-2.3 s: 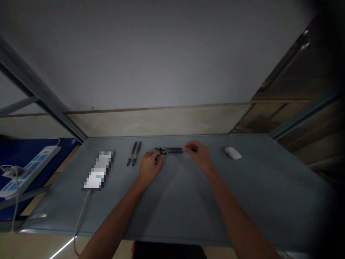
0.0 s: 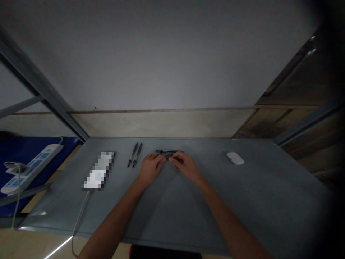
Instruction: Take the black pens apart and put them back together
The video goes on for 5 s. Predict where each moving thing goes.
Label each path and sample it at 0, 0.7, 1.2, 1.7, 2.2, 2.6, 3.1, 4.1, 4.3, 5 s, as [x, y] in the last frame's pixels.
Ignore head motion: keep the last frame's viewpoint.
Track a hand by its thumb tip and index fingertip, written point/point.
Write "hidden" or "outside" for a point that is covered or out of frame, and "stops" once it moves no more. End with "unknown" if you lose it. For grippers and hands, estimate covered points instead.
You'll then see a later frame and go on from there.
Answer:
black pen: [168, 158] [167, 160] [168, 161] [168, 159] [167, 157] [171, 157] [169, 160] [156, 153] [159, 154] [174, 160]
left hand: [165, 160]/[166, 158] [165, 161]/[164, 161] [167, 163]/[165, 162] [167, 162]/[165, 162] [162, 160]/[164, 161] [165, 161]/[166, 160] [169, 164]/[171, 163] [158, 151]/[156, 153] [161, 153]/[160, 152] [171, 164]/[170, 170]
right hand: [170, 158]/[172, 162] [169, 161]/[169, 164] [170, 159]/[172, 169] [171, 157]/[173, 167] [176, 153]/[175, 157] [179, 151]/[181, 157] [173, 156]/[169, 154] [171, 158]/[165, 158] [170, 157]/[165, 159] [191, 143]/[183, 150]

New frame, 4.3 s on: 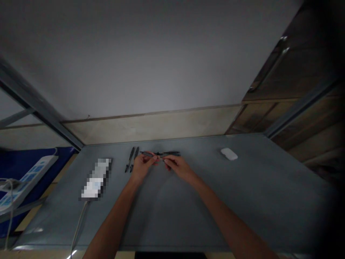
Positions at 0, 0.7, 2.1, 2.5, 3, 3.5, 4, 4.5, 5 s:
black pen: [155, 157] [170, 161] [181, 157] [187, 154] [188, 154] [186, 153] [185, 155] stops
left hand: [156, 155]/[156, 155] [167, 165]/[167, 171] [99, 193]/[90, 186] [101, 194]/[95, 184] [100, 194]/[95, 184] [101, 193]/[96, 184] [100, 192]/[90, 185] [100, 192]/[90, 185] [99, 192]/[87, 187]
right hand: [165, 159]/[161, 161] [185, 143]/[177, 150] [194, 144]/[196, 152] [201, 143]/[203, 152] [200, 143]/[202, 151] [199, 143]/[201, 152] [197, 143]/[200, 152] stops

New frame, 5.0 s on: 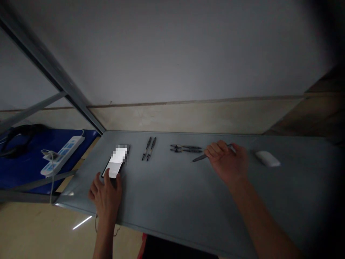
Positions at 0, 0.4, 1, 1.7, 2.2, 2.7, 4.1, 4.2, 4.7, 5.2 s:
black pen: [211, 154] [210, 154] [211, 153] [213, 153] [212, 154] [211, 155] [206, 156] stops
left hand: [119, 176]/[109, 169] [119, 171]/[111, 163] [122, 164]/[116, 156] [123, 169]/[118, 160] [127, 165]/[121, 154] [179, 146]/[198, 162] [176, 148]/[194, 162] stops
right hand: [231, 144]/[229, 151] [229, 143]/[229, 151] [228, 143]/[228, 151] [232, 141]/[232, 152] [230, 141]/[231, 152] [228, 140]/[227, 153] [221, 142]/[222, 154] stops

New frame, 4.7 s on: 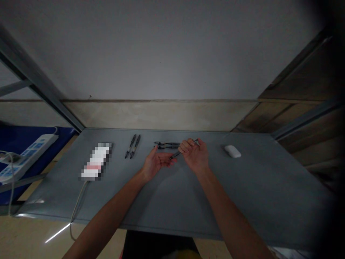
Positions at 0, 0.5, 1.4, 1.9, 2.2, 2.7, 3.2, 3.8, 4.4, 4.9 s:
black pen: [184, 150] [179, 150] [182, 151] [185, 151] [187, 149] [161, 144] [156, 144] [142, 143] [141, 142] [144, 145]
left hand: [158, 145]/[174, 156] [158, 145]/[173, 155] [159, 146]/[174, 155] [162, 147]/[174, 154] [168, 153]/[174, 153] [145, 140]/[147, 140] [156, 146]/[153, 145] [142, 145]/[142, 144] [141, 145]/[140, 142] [156, 149]/[155, 144]
right hand: [196, 137]/[196, 147] [195, 137]/[196, 147] [196, 136]/[196, 147] [198, 136]/[196, 147] [198, 135]/[194, 145] [170, 146]/[168, 156] [157, 160]/[165, 167] [164, 154]/[162, 161] [170, 149]/[168, 154] [173, 150]/[171, 148]

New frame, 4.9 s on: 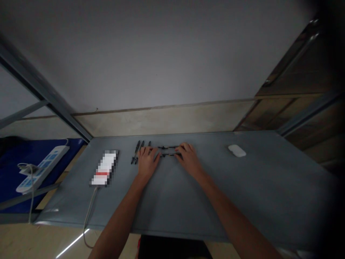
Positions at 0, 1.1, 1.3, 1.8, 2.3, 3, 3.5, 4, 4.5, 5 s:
black pen: [170, 155] [167, 156] [166, 156] [168, 156] [168, 158] [167, 157] [170, 154] [158, 156] [159, 158] [161, 161]
black pen barrel: hidden hidden hidden hidden hidden hidden [179, 151] [193, 145] stops
left hand: [160, 154]/[158, 149] [165, 158]/[165, 157] [165, 157]/[165, 157] [164, 157]/[163, 159] [169, 161]/[169, 159] [167, 160]/[166, 159] [164, 157]/[163, 157] [160, 155]/[159, 156] [164, 156]/[158, 161] [167, 160]/[162, 163]
right hand: [176, 153]/[174, 152] [169, 159]/[167, 159] [171, 159]/[166, 156] [172, 155]/[172, 157] [170, 155]/[169, 152] [169, 157]/[167, 150] [177, 153]/[172, 151] [192, 144]/[192, 145] [182, 144]/[174, 149] [173, 149]/[165, 158]

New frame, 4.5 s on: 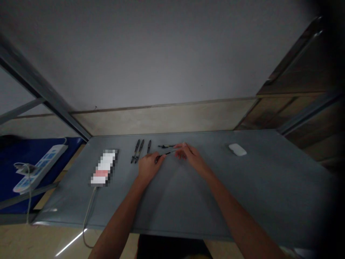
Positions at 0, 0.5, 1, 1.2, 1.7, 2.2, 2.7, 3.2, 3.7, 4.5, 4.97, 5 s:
black pen: [160, 157] [162, 160] [155, 157] stops
left hand: [164, 155]/[159, 160] [167, 159]/[162, 162] [163, 153]/[160, 158] [162, 153]/[162, 160] [164, 153]/[163, 157] [165, 154]/[164, 154] [164, 153]/[165, 159] [163, 153]/[163, 153] stops
right hand: [183, 143]/[174, 148] [174, 148]/[165, 158] [179, 144]/[170, 152] [179, 144]/[169, 151] [180, 143]/[168, 151] [182, 142]/[169, 152] [181, 143]/[171, 153] [182, 142]/[171, 153] [183, 142]/[172, 155] [183, 142]/[171, 153] stops

